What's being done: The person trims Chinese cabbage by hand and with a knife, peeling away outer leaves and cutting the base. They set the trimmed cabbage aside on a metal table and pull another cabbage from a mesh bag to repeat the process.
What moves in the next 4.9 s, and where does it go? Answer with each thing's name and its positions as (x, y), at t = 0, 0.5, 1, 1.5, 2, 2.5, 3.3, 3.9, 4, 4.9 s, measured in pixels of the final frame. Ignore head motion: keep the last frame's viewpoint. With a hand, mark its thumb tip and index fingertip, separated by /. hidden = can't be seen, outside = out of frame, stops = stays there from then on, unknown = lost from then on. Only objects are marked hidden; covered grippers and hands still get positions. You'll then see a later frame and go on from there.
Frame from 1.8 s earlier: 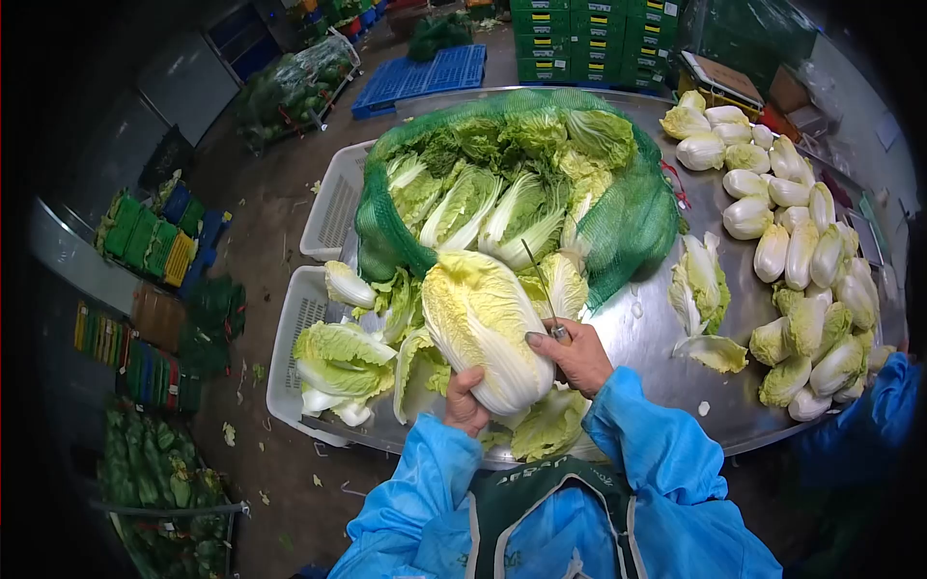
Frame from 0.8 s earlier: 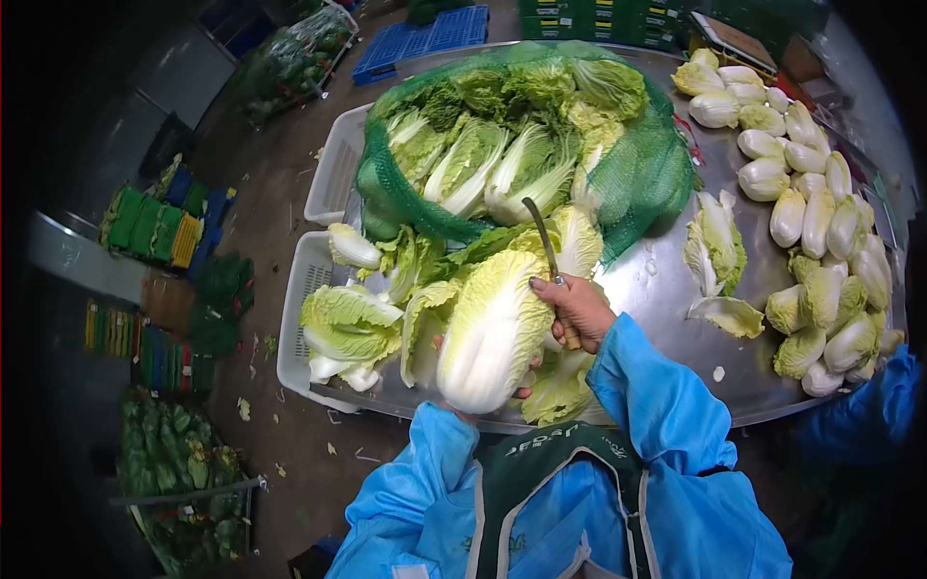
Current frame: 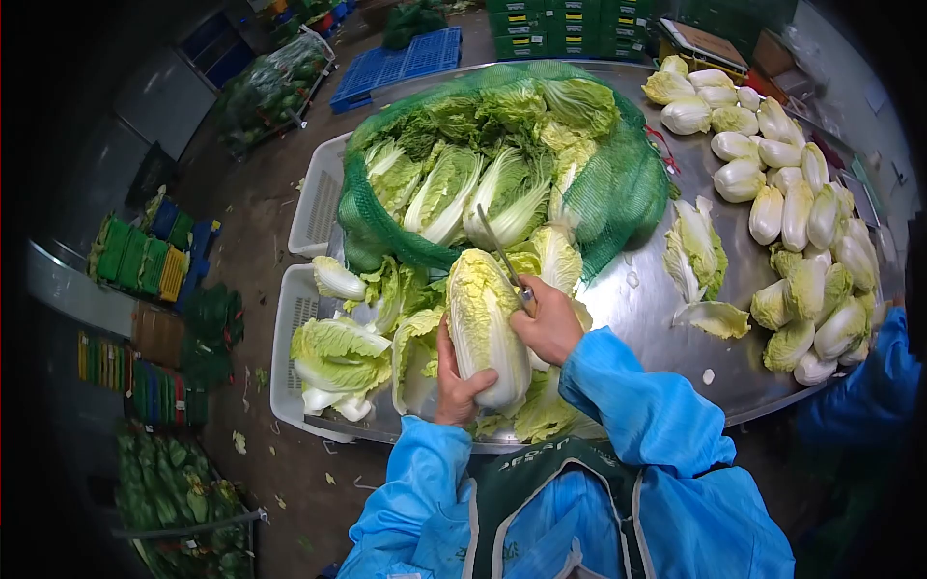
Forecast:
pale yellow Chinese cabbage: (485, 327) (462, 327) (436, 316) (444, 315) (460, 328) (447, 311) (462, 303) (451, 298) (455, 292) (473, 317)
knife with a wooden handle: (511, 272) (533, 316) (529, 283) (481, 302) (571, 279) (521, 352) (502, 300) (506, 280) (522, 306) (507, 306)
left hand: (495, 376)/(454, 313) (458, 363)/(444, 331) (440, 362)/(416, 322) (461, 373)/(409, 316) (432, 360)/(466, 326) (423, 347)/(452, 312) (471, 337)/(429, 309) (473, 336)/(422, 306) (472, 333)/(415, 300) (471, 353)/(478, 321)
right hand: (515, 313)/(516, 285) (515, 332)/(526, 322) (512, 330)/(513, 307) (494, 352)/(495, 301) (559, 320)/(574, 290) (493, 393)/(492, 364) (492, 345)/(502, 301) (486, 318)/(492, 291) (494, 313)/(498, 285) (496, 347)/(500, 308)

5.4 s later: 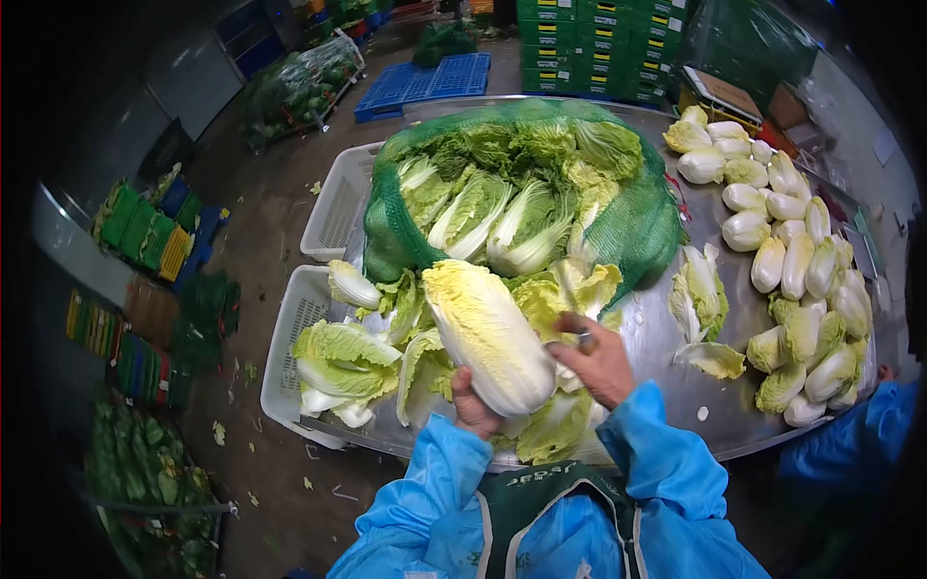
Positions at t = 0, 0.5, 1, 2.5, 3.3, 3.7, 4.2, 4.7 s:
pale yellow Chinese cabbage: (488, 336) (498, 347) (487, 328) (458, 324) (573, 312) (805, 291) (828, 265) hidden
knife with a wooden handle: (577, 316) (595, 318) (560, 332) (580, 319) (753, 351) (795, 358) (825, 296) (695, 227)
pile of loose cabbage leaves: (565, 307) (565, 307) (565, 307) (565, 307) (565, 307) (565, 307) (567, 311) (449, 343)
left hand: (465, 369)/(503, 325) (487, 381)/(507, 343) (482, 355)/(487, 329) (434, 354)/(470, 304) (550, 321)/(581, 307) (735, 331)/(723, 309) (629, 357)/(617, 321) (483, 399)/(479, 363)
right hand: (554, 341)/(566, 316) (574, 320)/(571, 324) (535, 360)/(540, 337) (529, 348)/(534, 344) (601, 369)/(613, 332) (811, 333)/(798, 335) (839, 276)/(836, 280) (678, 234)/(676, 235)

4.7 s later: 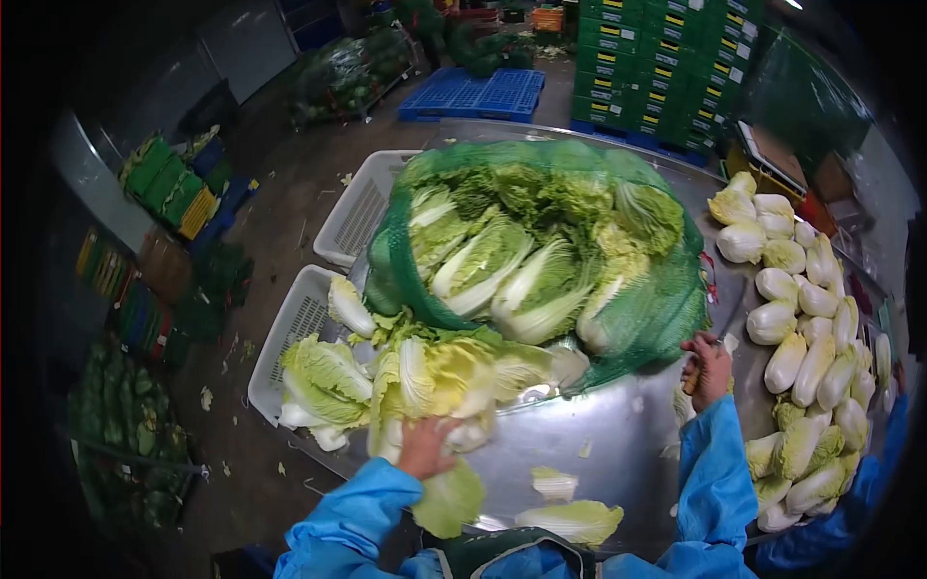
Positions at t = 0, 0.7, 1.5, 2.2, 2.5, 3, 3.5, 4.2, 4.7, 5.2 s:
knife with a wooden handle: (720, 333) (620, 284) (630, 311) (517, 373) (525, 430) (583, 437) (552, 467) (542, 456) (550, 445) (568, 388)
large leafy Chinese cabbage: (545, 292) (545, 292) (558, 300) (488, 447) (477, 459) (500, 462) (493, 465) (491, 463) (487, 451) (442, 449)
pile of loose cabbage leaves: (435, 394) (336, 337) (332, 346) stops
round cabbage base slice: hidden hidden hidden hidden hidden hidden hidden hidden (505, 422) (571, 336)
left hand: (455, 458)/(459, 424) (290, 327)/(283, 300) (598, 273)/(570, 222) (383, 474)/(379, 450) (488, 472)/(447, 419) (490, 495)/(499, 432) (498, 496)/(495, 439) (484, 486)/(478, 429) (498, 497)/(458, 422) (402, 451)/(399, 422)
right hand: (700, 338)/(698, 336) (597, 294)/(600, 294) (610, 308)/(611, 305) (503, 400)/(506, 380) (505, 448)/(507, 432) (574, 461)/(584, 452) (560, 487)/(568, 483) (539, 465)/(548, 449) (553, 464)/(545, 425) (555, 423)/(569, 411)

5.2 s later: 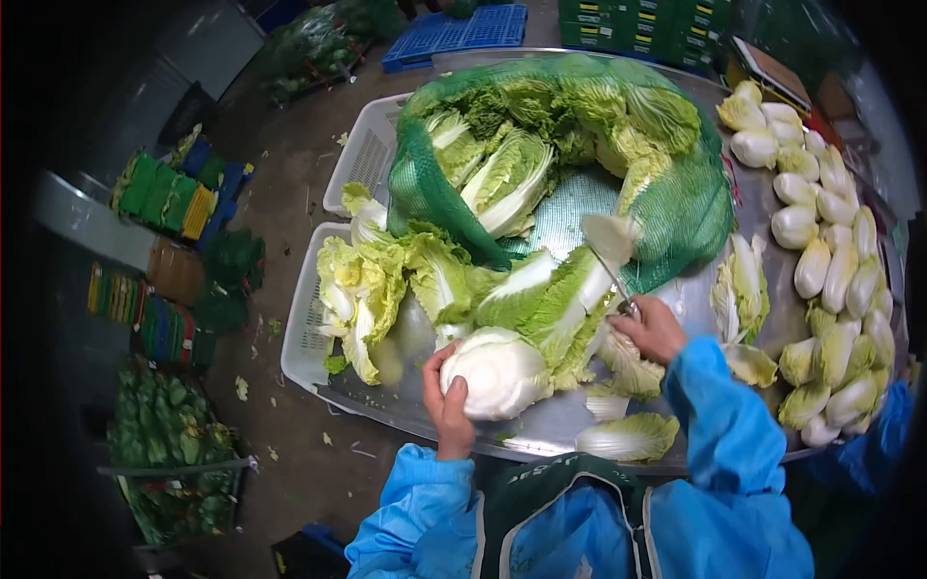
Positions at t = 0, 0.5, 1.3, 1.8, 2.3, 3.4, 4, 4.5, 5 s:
knife with a wooden handle: (617, 287) (539, 321) (533, 311) (526, 303) (549, 284) (611, 344) (595, 314) (576, 319) (635, 293)
large leafy Chinese cabbage: (495, 372) (484, 381) (509, 376) (504, 368) (520, 347) (551, 328) (533, 311) (523, 309) (572, 304)
left hand: (459, 375)/(450, 346) (437, 382)/(436, 347) (451, 356)/(414, 328) (515, 398)/(487, 354) (410, 353)/(392, 337) (532, 341)/(557, 331) (545, 353)/(516, 322) (508, 336)/(532, 310) (449, 344)/(487, 313)
right hand: (610, 323)/(620, 313) (516, 350)/(527, 343) (517, 347)/(529, 341) (509, 332)/(523, 340) (534, 294)/(543, 318) (581, 366)/(607, 323) (574, 344)/(595, 311) (548, 365)/(579, 313) (626, 330)/(601, 316)

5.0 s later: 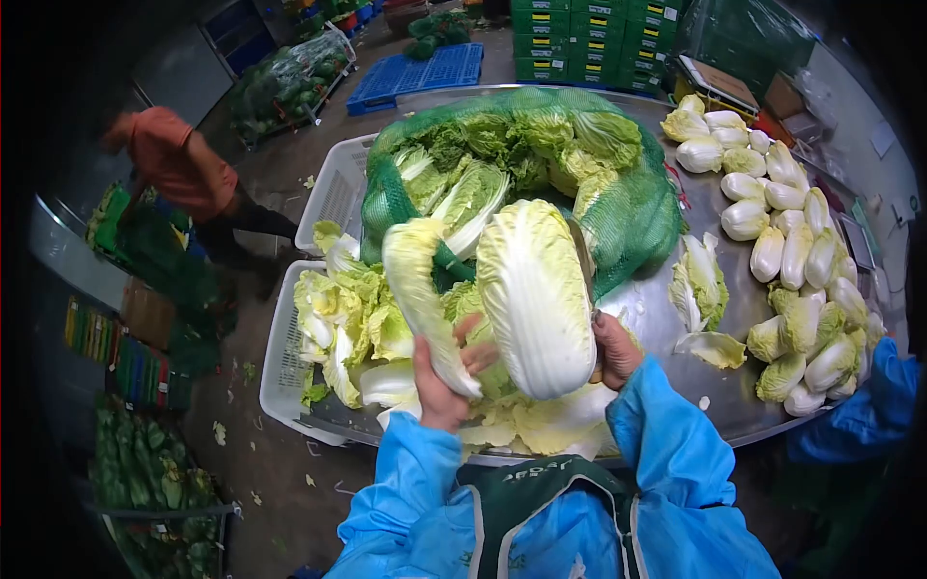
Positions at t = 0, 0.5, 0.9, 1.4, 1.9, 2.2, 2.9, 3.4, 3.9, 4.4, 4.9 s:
knife with a wooden handle: (589, 282) (546, 327) (572, 308) (537, 306) (569, 271) (552, 299) (570, 284) (545, 295) (540, 291) (608, 296) (561, 290)
large leafy Chinese cabbage: (535, 298) (490, 323) (497, 318) (459, 301) (455, 301) (489, 308) (462, 304) (477, 318) (494, 299) (471, 313) (485, 309)
left hand: (429, 342)/(460, 316) (490, 357)/(481, 336) (499, 352)/(478, 331) (462, 336)/(456, 312) (404, 341)/(471, 296) (468, 344)/(481, 315) (435, 330)/(463, 306) (462, 313)/(516, 302) (508, 336)/(470, 300) (437, 338)/(468, 307) (479, 333)/(477, 310)
right hand: (585, 313)/(563, 308) (524, 337)/(528, 323) (544, 315)/(540, 318) (507, 339)/(519, 314) (546, 294)/(546, 288) (522, 312)/(522, 308) (546, 320)/(549, 306) (538, 335)/(533, 321) (516, 327)/(533, 288) (590, 297)/(613, 272) (531, 303)/(532, 295)

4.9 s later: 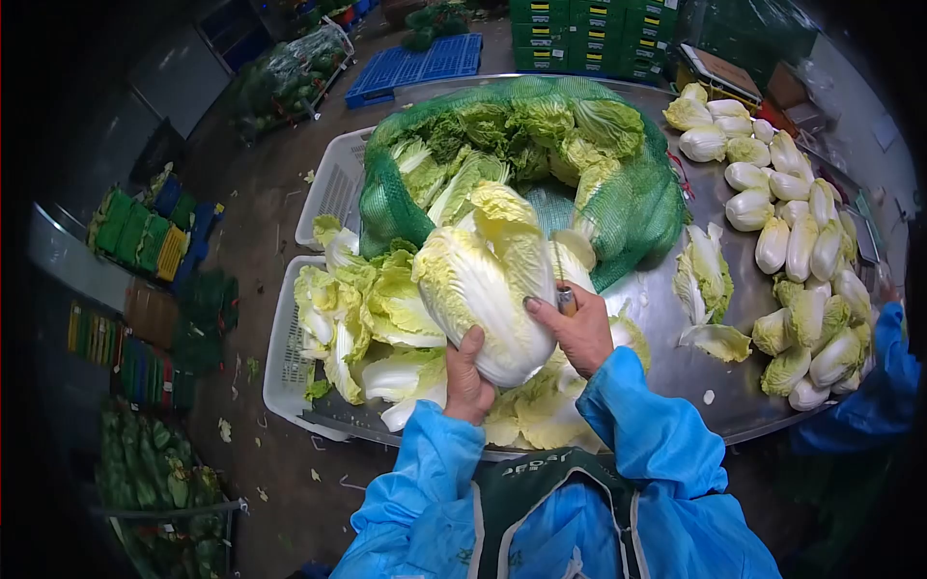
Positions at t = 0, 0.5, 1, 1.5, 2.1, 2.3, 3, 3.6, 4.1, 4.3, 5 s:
knife with a wooden handle: (562, 284) (607, 289) (537, 294) (563, 295) (611, 301) (544, 301) (567, 292) (556, 301) (606, 274) (643, 271) (569, 318)
large leafy Chinese cabbage: (484, 304) (426, 327) (494, 327) (477, 317) (443, 315) (479, 307) (500, 298) (475, 303) (490, 310) (468, 311) (474, 289)
left hand: (478, 329)/(477, 304) (442, 333)/(470, 309) (466, 346)/(501, 323) (474, 350)/(488, 314) (434, 315)/(474, 286) (429, 331)/(488, 276) (516, 324)/(500, 302) (481, 318)/(487, 300) (477, 333)/(498, 311) (451, 335)/(477, 307) (466, 310)/(484, 283)
right hand: (531, 298)/(533, 289) (583, 318)/(582, 310) (520, 325)/(528, 305) (544, 313)/(547, 321) (580, 325)/(573, 324) (536, 324)/(529, 325) (564, 303)/(570, 283) (539, 316)/(547, 309) (582, 294)/(582, 306) (622, 291)/(619, 302) (554, 349)/(547, 338)

